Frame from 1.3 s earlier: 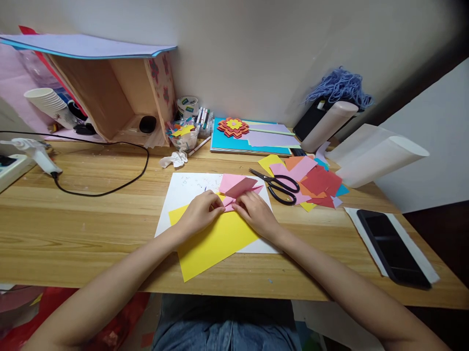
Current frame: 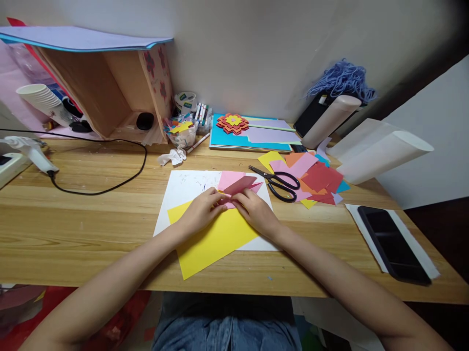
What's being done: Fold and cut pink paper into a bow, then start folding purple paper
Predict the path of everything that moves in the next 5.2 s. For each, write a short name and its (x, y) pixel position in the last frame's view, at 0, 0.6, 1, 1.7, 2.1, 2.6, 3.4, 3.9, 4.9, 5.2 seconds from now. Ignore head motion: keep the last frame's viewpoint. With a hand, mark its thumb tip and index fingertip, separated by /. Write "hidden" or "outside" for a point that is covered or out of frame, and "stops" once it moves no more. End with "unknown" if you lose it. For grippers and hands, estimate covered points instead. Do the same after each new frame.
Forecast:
left hand: (225, 205)/(231, 200) (216, 208)/(225, 203) (225, 203)/(223, 204) (218, 213)/(221, 205) (219, 211)/(216, 213) (218, 211)/(213, 212) (214, 212)/(210, 214) (214, 211)/(215, 209) (223, 207)/(221, 205) (227, 207)/(221, 204)

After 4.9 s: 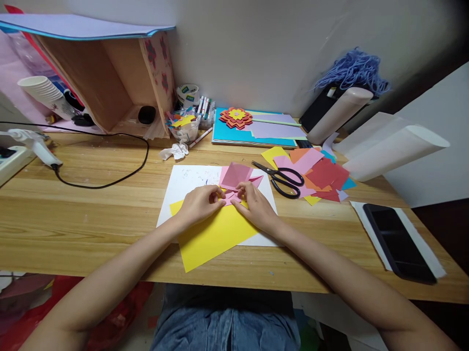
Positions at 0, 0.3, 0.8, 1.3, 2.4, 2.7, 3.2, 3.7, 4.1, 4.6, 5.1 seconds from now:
left hand: (226, 202)/(223, 200) (229, 202)/(223, 199) (226, 203)/(224, 199) (227, 202)/(230, 194) (224, 202)/(220, 188) (237, 194)/(216, 163) (236, 180)/(237, 181) (235, 183)/(233, 186) (232, 183)/(233, 186) (231, 183)/(233, 184) (238, 182)/(234, 185)
right hand: (234, 201)/(236, 192) (234, 201)/(234, 193) (239, 198)/(233, 195) (234, 202)/(232, 193) (251, 189)/(250, 191) (250, 185)/(246, 182) (260, 177)/(258, 172) (256, 184)/(262, 179) (260, 181)/(261, 182) (259, 181)/(259, 181) (260, 183)/(261, 185)

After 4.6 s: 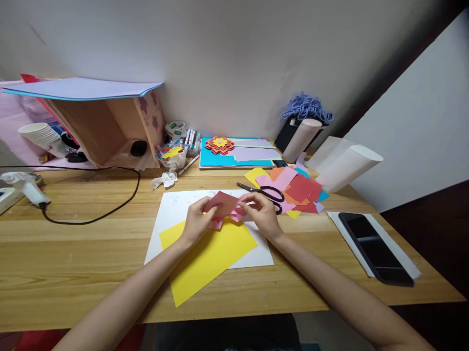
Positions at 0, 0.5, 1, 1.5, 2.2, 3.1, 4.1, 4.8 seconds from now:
folded pink paper: (225, 208) (226, 209) (226, 210) (227, 211) (234, 198) (217, 200) (218, 198) (198, 184)
black scissors: (264, 193) (264, 193) (264, 193) (264, 193) (264, 193) (264, 193) (258, 195) (256, 203)
left hand: (217, 207)/(219, 207) (223, 206)/(221, 208) (221, 206)/(222, 208) (220, 208)/(223, 210) (215, 200)/(235, 228) (220, 203)/(219, 206) (222, 203)/(218, 210) (201, 188)/(201, 198)
right hand: (241, 203)/(242, 202) (241, 205)/(243, 206) (240, 206)/(241, 199) (240, 207)/(238, 205) (258, 203)/(252, 200) (243, 205)/(238, 201) (256, 191)/(255, 193) (262, 192)/(243, 213)

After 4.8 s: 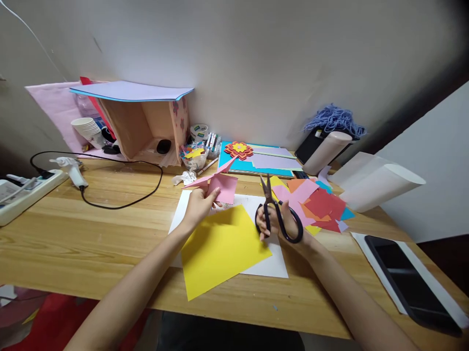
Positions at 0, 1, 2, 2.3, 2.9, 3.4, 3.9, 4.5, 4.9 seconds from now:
folded pink paper: (219, 184) (223, 185) (221, 185) (220, 185) (224, 188) (225, 190) (226, 192) (231, 194) (232, 195)
black scissors: (274, 211) (258, 232) (255, 230) (254, 229) stops
left hand: (222, 188)/(220, 198) (226, 190)/(225, 197) (226, 190)/(224, 196) (225, 189)/(223, 197) (228, 192)/(225, 202) (232, 194)/(227, 203) (228, 191)/(226, 202) (227, 192)/(227, 211) (229, 193)/(223, 214)
right hand: (284, 201)/(261, 218) (264, 225)/(246, 244) (255, 229)/(249, 243) (251, 230)/(250, 241) (253, 229)/(248, 242) (255, 228)/(246, 242) (245, 230)/(249, 239) (250, 230)/(247, 241) (251, 230)/(246, 241)

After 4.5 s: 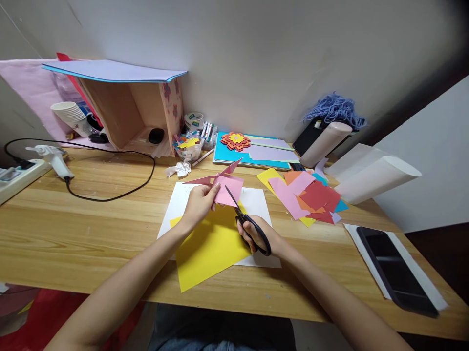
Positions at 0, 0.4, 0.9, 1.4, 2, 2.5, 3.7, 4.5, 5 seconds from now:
folded pink paper: (226, 186) (227, 187) (228, 189) (229, 190) (221, 182) (222, 184) (216, 178) (233, 193) (236, 196)
black scissors: (246, 222) (246, 222) (246, 222) (245, 221) (232, 210) (234, 212) hidden (286, 190) (286, 190)
left hand: (221, 184)/(221, 204) (223, 185)/(217, 206) (225, 186)/(217, 208) (227, 188)/(220, 208) (220, 180)/(215, 197) (220, 181)/(217, 197) (213, 179)/(214, 179) (232, 191)/(236, 194) (234, 193)/(237, 195)
right hand: (244, 223)/(241, 234) (246, 223)/(241, 234) (242, 224)/(241, 232) (238, 223)/(242, 231) (231, 210)/(233, 221) (233, 215)/(233, 224) unknown

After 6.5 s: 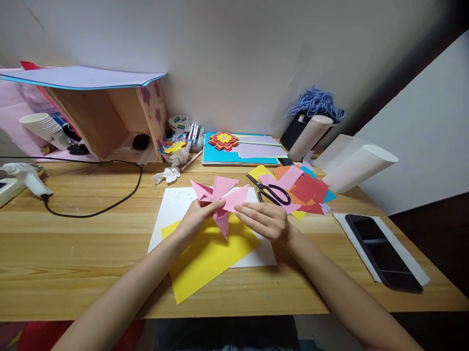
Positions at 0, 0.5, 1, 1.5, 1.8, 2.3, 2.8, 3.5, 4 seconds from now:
right hand: (244, 218)/(234, 222) (244, 214)/(232, 217) (244, 197)/(246, 190) (240, 197)/(244, 205) (233, 212)/(234, 209) (233, 213)/(242, 197) (233, 212)/(237, 206) (234, 208)/(236, 195) (233, 206)/(234, 211)

